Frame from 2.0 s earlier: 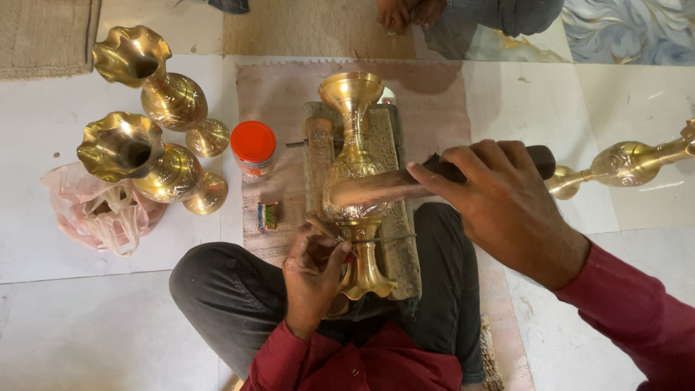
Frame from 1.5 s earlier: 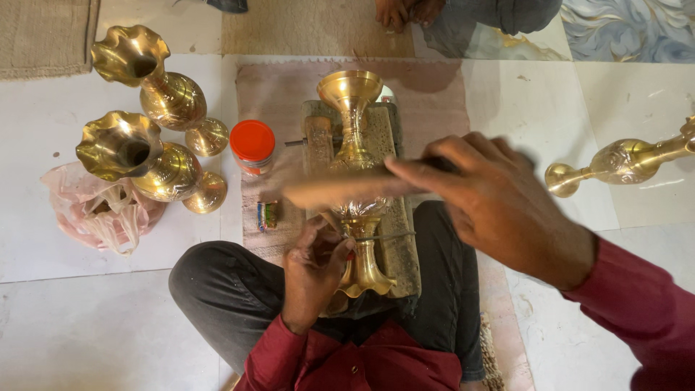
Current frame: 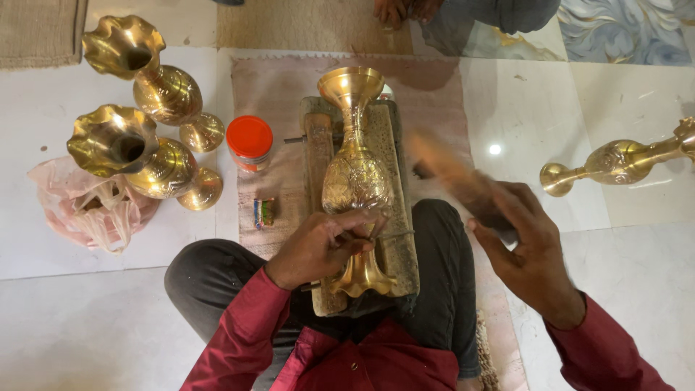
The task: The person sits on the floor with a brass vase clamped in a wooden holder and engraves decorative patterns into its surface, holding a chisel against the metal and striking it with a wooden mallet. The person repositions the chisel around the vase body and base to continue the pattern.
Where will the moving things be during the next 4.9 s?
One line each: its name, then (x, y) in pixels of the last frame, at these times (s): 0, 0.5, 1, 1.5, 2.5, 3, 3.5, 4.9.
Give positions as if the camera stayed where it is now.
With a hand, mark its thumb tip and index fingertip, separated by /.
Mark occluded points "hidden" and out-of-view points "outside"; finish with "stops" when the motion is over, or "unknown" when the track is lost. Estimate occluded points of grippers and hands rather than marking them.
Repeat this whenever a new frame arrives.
wooden mallet stick: (467, 190) (455, 184) (410, 177) (367, 160) (412, 160) (344, 153) (347, 148) (417, 176)
small metal chisel: (369, 231) (368, 228) (354, 221) (335, 226) (323, 224) (322, 223) (327, 218) (354, 226)
left hand: (367, 248)/(381, 215) (360, 245)/(377, 215) (356, 245)/(353, 213) (351, 241)/(335, 221) (341, 239)/(324, 212) (341, 239)/(325, 214) (346, 238)/(334, 212) (352, 245)/(354, 241)
right hand: (474, 227)/(478, 179) (467, 218)/(470, 170) (455, 205)/(426, 159) (428, 183)/(375, 142) (441, 168)/(382, 153) (394, 174)/(334, 140) (394, 165)/(337, 133) (461, 183)/(401, 171)

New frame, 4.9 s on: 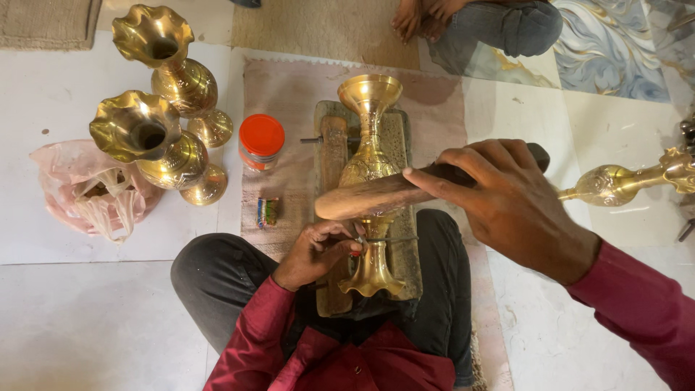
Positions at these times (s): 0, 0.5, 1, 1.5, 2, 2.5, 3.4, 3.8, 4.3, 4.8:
wooden mallet stick: (429, 182) (402, 161) (349, 153) (368, 167) (427, 191) (463, 208) (463, 224) (453, 226) (483, 217) (464, 219)
small metal chisel: (357, 230) (337, 225) (327, 226) (330, 230) (368, 231) (379, 235) (377, 236) (378, 232) (379, 234) (384, 234)
left hand: (354, 249)/(356, 245) (349, 243)/(345, 232) (346, 244)/(334, 222) (346, 245)/(334, 229) (363, 248)/(374, 234) (366, 248)/(386, 236) (362, 250)/(385, 239) (360, 253)/(383, 229) (366, 252)/(379, 240) (373, 249)/(392, 228)
right hand: (470, 192)/(415, 176) (435, 174)/(379, 156) (383, 162)/(330, 144) (393, 175)/(342, 156) (451, 224)/(441, 178) (487, 242)/(480, 196) (493, 245)/(469, 211) (476, 254)/(463, 213) (493, 246)/(494, 200) (486, 251)/(481, 208)

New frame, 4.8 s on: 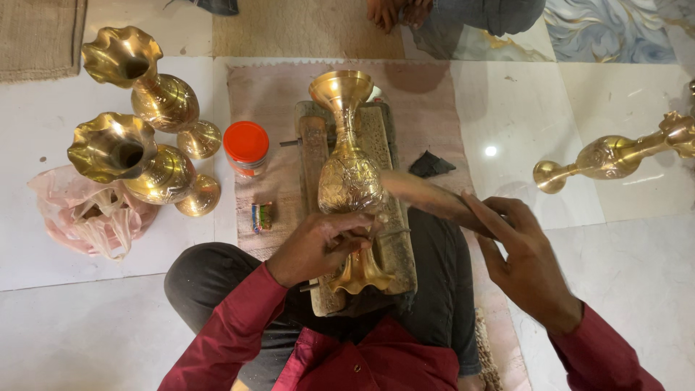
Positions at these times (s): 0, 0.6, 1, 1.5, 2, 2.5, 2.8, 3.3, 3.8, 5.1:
wooden mallet stick: (454, 207) (462, 211) (459, 211) (478, 207) (453, 224) (468, 203) (468, 218) (443, 227) (454, 212) (409, 194)
small metal chisel: (375, 229) (382, 228) (384, 228) (386, 227) (392, 227) (394, 226) (392, 225) (392, 223) (392, 225) (355, 224)
left hand: (366, 245)/(382, 223) (367, 246)/(386, 219) (372, 247)/(389, 214) (375, 247)/(386, 220) (376, 244)/(395, 216) (378, 242)/(394, 215) (377, 240)/(393, 215) (379, 239)/(394, 215) (381, 243)/(390, 218) (360, 243)/(357, 213)
right hand: (480, 237)/(468, 194) (490, 232)/(471, 201) (473, 243)/(469, 198) (473, 242)/(481, 200) (466, 254)/(463, 209) (464, 245)/(473, 202) (462, 245)/(467, 213) (448, 258)/(450, 214) (452, 250)/(460, 210) (432, 226)/(434, 183)

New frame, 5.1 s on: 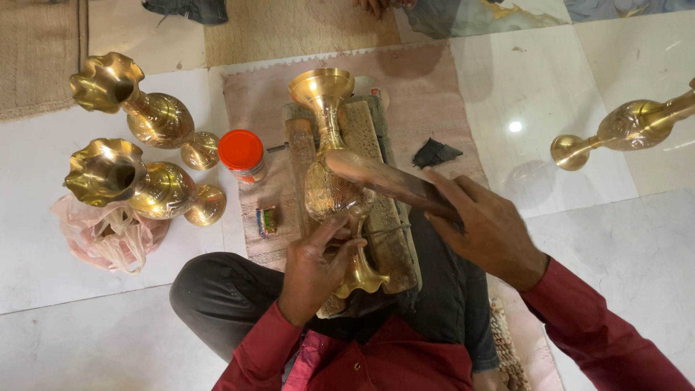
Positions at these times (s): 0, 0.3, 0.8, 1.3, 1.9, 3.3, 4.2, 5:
wooden mallet stick: (407, 188) (400, 177) (386, 171) (402, 148) (396, 188) (367, 176) (371, 173) (316, 153)
small metal chisel: (353, 223) (356, 222) (357, 225) (359, 223) (345, 221) (352, 218) (331, 227) (329, 224)
left hand: (359, 242)/(353, 212) (360, 240)/(349, 209) (359, 242)/(354, 209) (364, 242)/(358, 204) (353, 244)/(342, 211) (359, 237)/(348, 204) (345, 239)/(331, 219) (349, 236)/(331, 217)
right hand: (434, 219)/(432, 174) (448, 193)/(446, 174) (407, 192)/(397, 168) (405, 187)/(405, 180) (427, 201)/(424, 175) (404, 183)/(387, 157) (404, 196)/(378, 146) (365, 181)/(314, 127)

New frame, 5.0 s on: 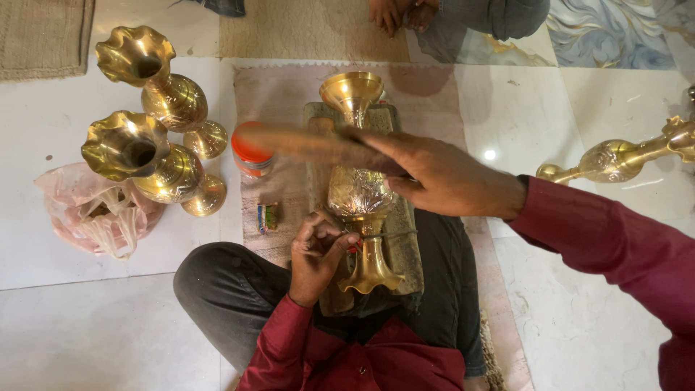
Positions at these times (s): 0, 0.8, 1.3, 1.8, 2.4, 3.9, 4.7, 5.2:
wooden mallet stick: (342, 151) (346, 146) (369, 168) (422, 205) (423, 200) (460, 158) (445, 175) (428, 202)
small metal chisel: (333, 225) (335, 222) (335, 221) (373, 227) (375, 227) (374, 230) (393, 223) (393, 226)
left hand: (351, 238)/(336, 218) (352, 237)/(338, 215) (349, 238)/(335, 213) (365, 248)/(375, 218) (370, 247)/(375, 216) (366, 251)/(380, 222) (388, 245)/(393, 212) (387, 248)/(399, 209)
right hand: (385, 184)/(345, 125) (386, 181)/(354, 121) (419, 185)/(375, 143) (440, 228)/(445, 202) (451, 220)/(442, 189) (443, 204)/(442, 183) (440, 213)/(440, 200) (442, 223)/(442, 206)

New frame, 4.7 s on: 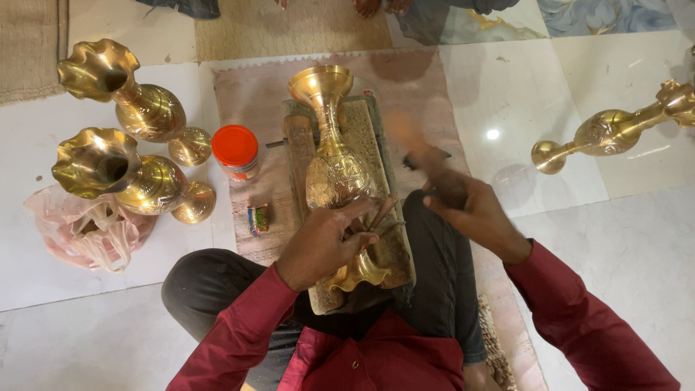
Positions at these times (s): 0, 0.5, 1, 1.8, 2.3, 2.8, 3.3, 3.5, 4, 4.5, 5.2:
wooden mallet stick: (431, 163) (417, 192) (415, 197) (377, 291) (346, 317) (405, 221) (437, 168) (416, 186) (416, 193) (419, 201) (416, 210)
small metal chisel: (380, 216) (381, 219) (380, 222) (302, 222) (291, 227) (340, 228) (366, 222) (370, 217) (371, 221) (373, 225) (390, 226)
left hand: (376, 239)/(379, 205) (376, 242)/(385, 202) (374, 243)/(389, 203) (329, 235)/(304, 211) (316, 233)/(279, 213) (342, 244)/(340, 214) (368, 244)/(370, 209) (368, 243)/(370, 208) (369, 244)/(376, 208) (362, 245)/(378, 212) (371, 243)/(393, 213)
right hand: (429, 202)/(428, 189) (432, 212)/(432, 194) (434, 216)/(432, 194) (390, 289)/(382, 266) (385, 283)/(377, 272) (399, 255)/(404, 232) (422, 204)/(427, 199) (430, 204)/(434, 188) (437, 209)/(436, 191) (443, 220)/(440, 198) (426, 231)/(433, 208)

